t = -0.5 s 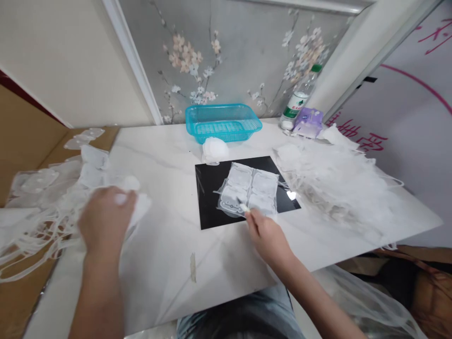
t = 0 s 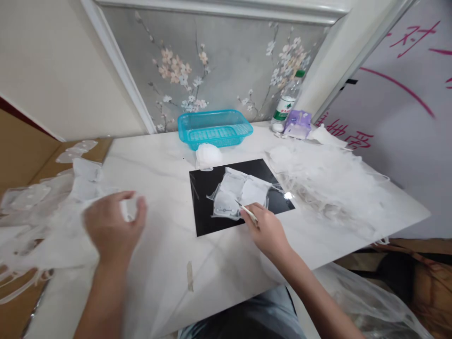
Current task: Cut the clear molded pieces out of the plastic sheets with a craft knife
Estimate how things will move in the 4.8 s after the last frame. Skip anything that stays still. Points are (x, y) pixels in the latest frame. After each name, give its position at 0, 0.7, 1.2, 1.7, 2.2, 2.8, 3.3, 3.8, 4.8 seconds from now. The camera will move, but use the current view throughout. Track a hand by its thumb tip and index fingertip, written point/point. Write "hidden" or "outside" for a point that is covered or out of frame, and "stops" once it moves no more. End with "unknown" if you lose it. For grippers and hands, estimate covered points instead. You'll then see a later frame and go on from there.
white craft knife: (249, 214) (285, 182) (277, 187) (281, 180) (254, 194) (287, 184) (246, 178) (233, 187) (230, 198)
clear molded plastic sheet: (240, 196) (232, 207) (232, 202) (236, 194) (236, 200) stops
left hand: (137, 207)/(131, 198) (193, 221)/(192, 215) (185, 191)/(187, 188) (220, 209)/(218, 191) (217, 211)/(220, 192) (214, 207)/(217, 190) (207, 207)/(203, 186) stops
right hand: (243, 212)/(241, 218) (267, 188)/(269, 191) (273, 186)/(274, 190) (276, 181)/(280, 176) (250, 193)/(248, 180) (281, 175)/(275, 172) (225, 171)/(228, 182) (212, 196)/(222, 195) (214, 204)/(221, 204)

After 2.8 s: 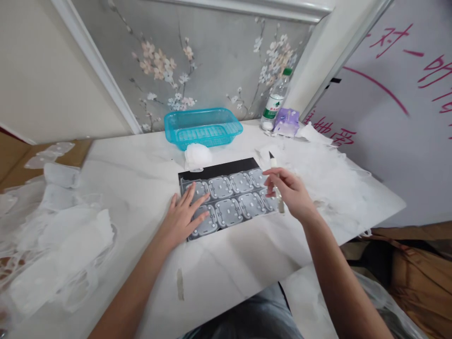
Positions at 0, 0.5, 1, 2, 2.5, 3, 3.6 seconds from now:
white craft knife: (277, 185) (235, 181) (223, 190) (221, 202) (227, 195) (219, 192) (226, 192)
left hand: (204, 211)/(207, 193) (198, 211)/(193, 190) stops
right hand: (271, 176)/(265, 173) (213, 174)/(217, 186) (202, 201)/(213, 199) (204, 209)/(211, 208) (212, 204)/(219, 202) (200, 205)/(208, 204) (208, 203)/(216, 201)

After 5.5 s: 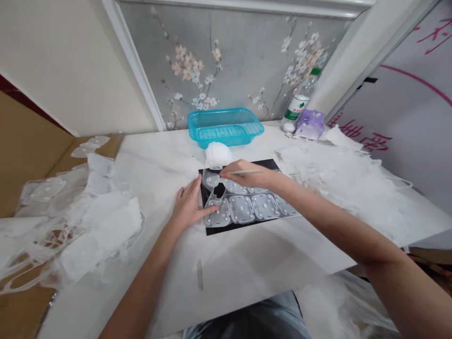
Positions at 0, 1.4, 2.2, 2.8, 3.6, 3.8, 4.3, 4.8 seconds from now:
white craft knife: hidden (222, 195) (263, 152) (233, 166) (262, 174) (260, 177) (256, 182) (256, 188)
small clear molded piece: hidden (209, 184) (252, 142) (218, 153) stops
left hand: (216, 206)/(200, 175) (208, 199)/(208, 181) (202, 199)/(213, 200) (199, 190)/(196, 176) (234, 223)/(237, 203) stops

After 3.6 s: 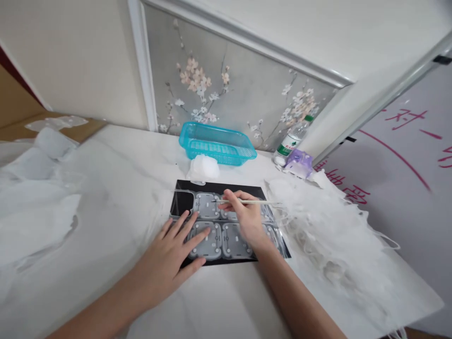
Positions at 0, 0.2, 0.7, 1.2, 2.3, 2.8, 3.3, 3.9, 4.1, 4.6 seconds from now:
white craft knife: (247, 202) (245, 205) (239, 210) (237, 216) (247, 207) (246, 206) (248, 206) (258, 200) (262, 198) (265, 196)
right hand: (226, 191)/(224, 200) (225, 192)/(222, 207) (214, 202)/(215, 218) (210, 209)/(217, 226) (219, 205)/(228, 219) (223, 203)/(229, 217) (225, 204)/(235, 219) (234, 198)/(237, 211) (241, 194)/(242, 206) (245, 192)/(244, 202)

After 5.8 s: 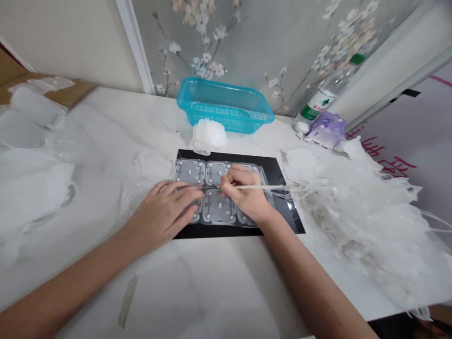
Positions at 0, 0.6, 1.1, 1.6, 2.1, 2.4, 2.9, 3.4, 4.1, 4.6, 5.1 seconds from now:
white craft knife: (254, 187) (258, 185) (260, 179) (261, 179) (269, 174) (270, 172) (273, 171) (269, 171) (274, 168) (271, 175) (270, 174)
left hand: (194, 205)/(202, 195) (219, 192)/(224, 174) (217, 193)/(226, 169) (218, 193)/(223, 164) (219, 192)/(222, 166) (218, 193)/(221, 166) (217, 193)/(223, 173) (217, 193)/(222, 189) (219, 194)/(226, 187) (219, 195)/(225, 189) (218, 195)/(225, 191)
right hand: (222, 178)/(230, 195) (228, 174)/(235, 191) (231, 169)/(234, 185) (229, 170)/(235, 186) (238, 170)/(245, 185) (237, 166)/(243, 180) (241, 167)/(248, 180) (238, 166)/(246, 179) (248, 164)/(256, 177) (244, 175)/(255, 182) (248, 176)/(254, 181)

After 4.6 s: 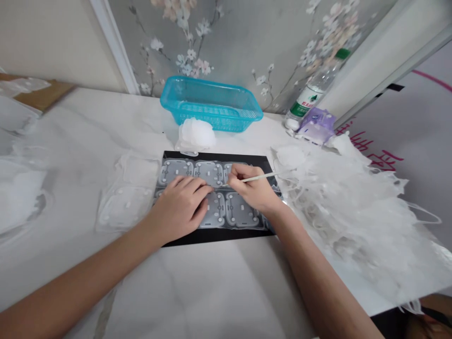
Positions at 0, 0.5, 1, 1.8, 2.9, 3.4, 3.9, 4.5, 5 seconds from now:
white craft knife: (258, 177) (257, 176) (257, 175) (250, 180) (254, 189) (253, 175) (272, 164) (266, 166) (272, 165)
right hand: (230, 178)/(242, 185) (235, 179)/(241, 185) (233, 176)/(240, 183) (214, 176)/(225, 189) (214, 184)/(226, 191) (221, 171)/(230, 180) (248, 151)/(252, 176) (228, 170)/(252, 182) (236, 169)/(258, 180)

